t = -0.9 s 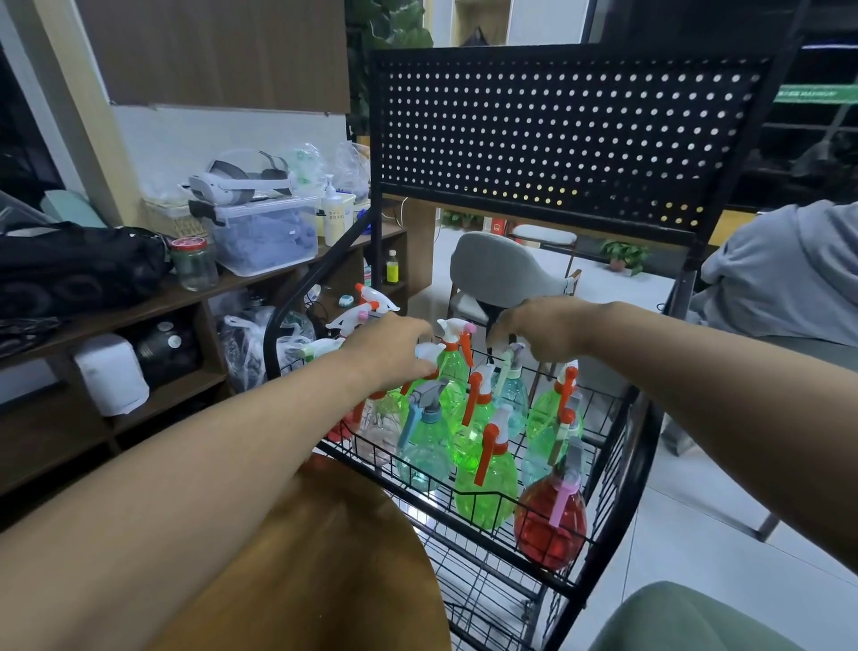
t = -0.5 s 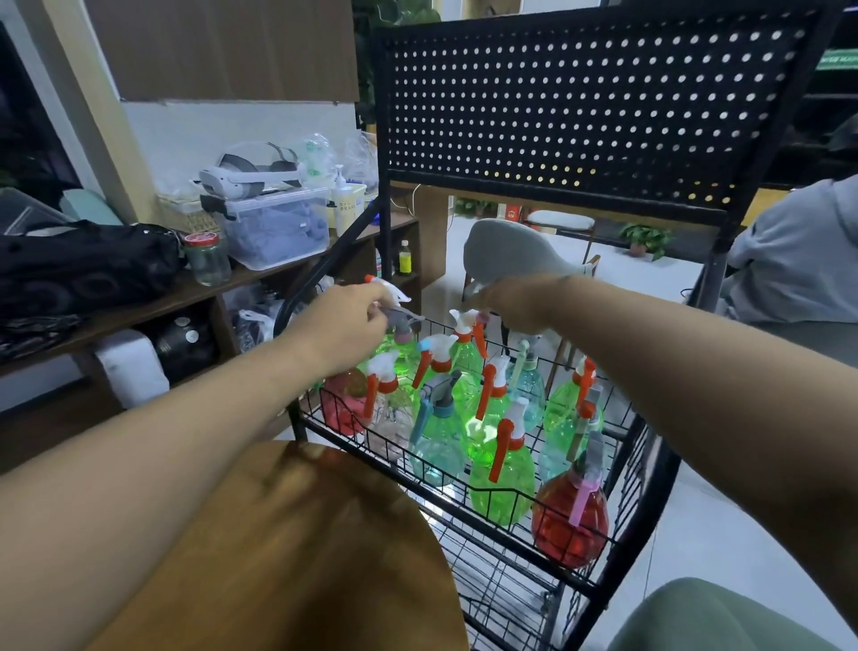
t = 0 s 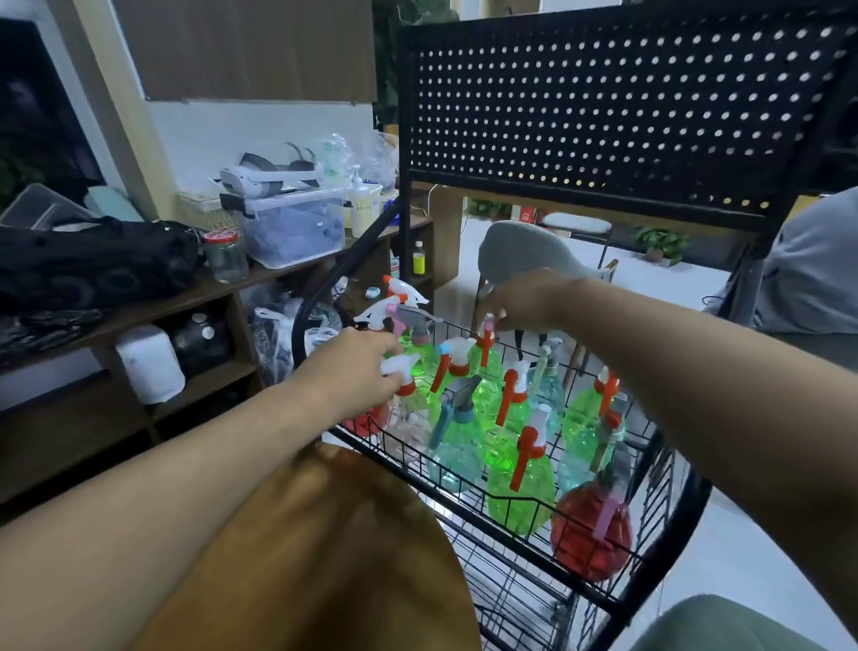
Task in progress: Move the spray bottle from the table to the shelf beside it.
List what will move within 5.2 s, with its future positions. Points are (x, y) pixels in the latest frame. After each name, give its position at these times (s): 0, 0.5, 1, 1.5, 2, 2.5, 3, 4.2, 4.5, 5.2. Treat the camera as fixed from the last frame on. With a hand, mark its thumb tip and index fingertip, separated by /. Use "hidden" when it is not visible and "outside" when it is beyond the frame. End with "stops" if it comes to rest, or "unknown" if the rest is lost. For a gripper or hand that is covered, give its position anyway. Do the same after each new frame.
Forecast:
green spray bottle with white head and orange trigger: (406, 303) (406, 303) (406, 303) (406, 303) (406, 303) (406, 303) (406, 303) (412, 329) stops
green spray bottle with white head and orange collar: (377, 321) (377, 321) (377, 321) (377, 321) (377, 321) (377, 321) (377, 321) (378, 342) (376, 344) (373, 348)
red spray bottle with white head and green trigger: (366, 420) (366, 420) (366, 420) (366, 420) (356, 401) (360, 401) stops
left hand: (401, 371)/(398, 357) (405, 366)/(403, 348) (399, 355)/(395, 339) (351, 333)/(342, 316) (360, 347)/(369, 326) (360, 350)/(373, 326) (337, 309)/(342, 301) (411, 301)/(392, 314) (382, 312)/(389, 306) (369, 311)/(375, 299)
right hand: (493, 326)/(483, 315) (479, 327)/(473, 311) (508, 310)/(474, 296) (399, 317)/(402, 307) (420, 315)/(410, 320) (424, 312)/(417, 319) (448, 305)/(407, 305) (424, 288)/(410, 283) stops

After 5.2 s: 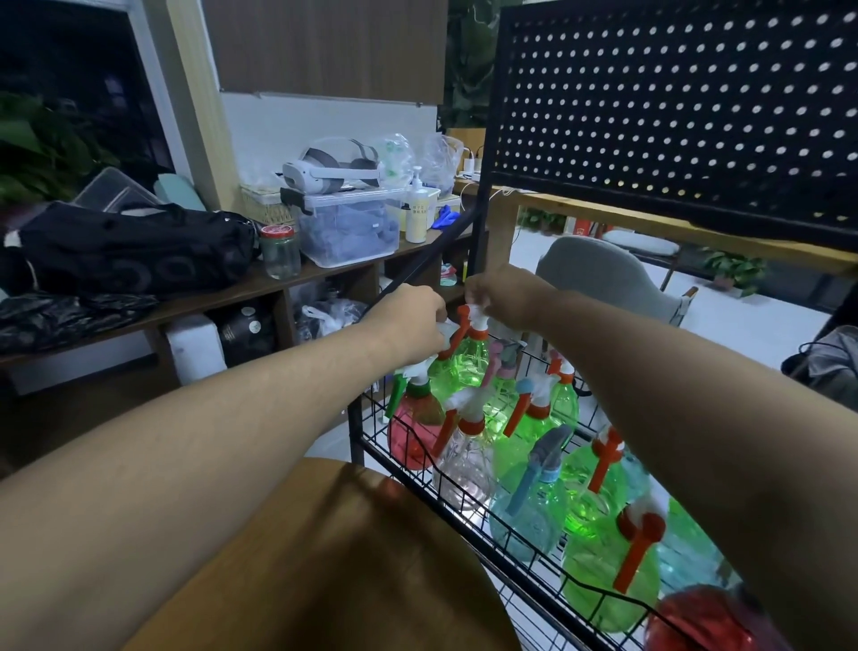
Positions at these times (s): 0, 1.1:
left hand: (435, 329)/(442, 315) (428, 366)/(421, 348)
right hand: (494, 304)/(477, 303) (515, 341)/(494, 346)

